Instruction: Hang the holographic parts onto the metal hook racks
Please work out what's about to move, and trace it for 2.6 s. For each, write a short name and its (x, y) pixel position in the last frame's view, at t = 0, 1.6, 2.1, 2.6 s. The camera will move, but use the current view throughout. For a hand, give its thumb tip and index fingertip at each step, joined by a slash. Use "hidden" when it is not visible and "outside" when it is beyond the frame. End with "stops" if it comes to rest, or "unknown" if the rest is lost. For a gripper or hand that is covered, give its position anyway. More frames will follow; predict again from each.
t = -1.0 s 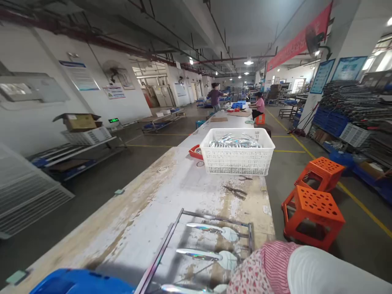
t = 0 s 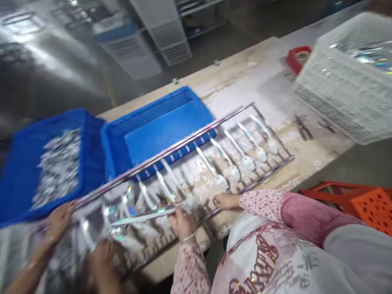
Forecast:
holographic lure-shaped part with white tab: hidden (187, 185) (193, 181) (196, 179)

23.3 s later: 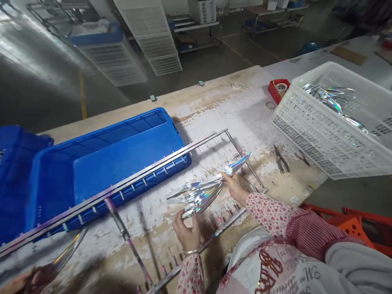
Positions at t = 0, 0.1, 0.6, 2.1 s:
holographic lure-shaped part with white tab: hidden hidden (215, 218) (233, 193)
left hand: (194, 215)/(185, 210) (212, 211)/(200, 200) (222, 217)/(221, 213) (244, 186)/(238, 185)
right hand: (221, 174)/(221, 175) (216, 186)/(219, 186) (253, 191)/(252, 190) (253, 191)/(249, 190)

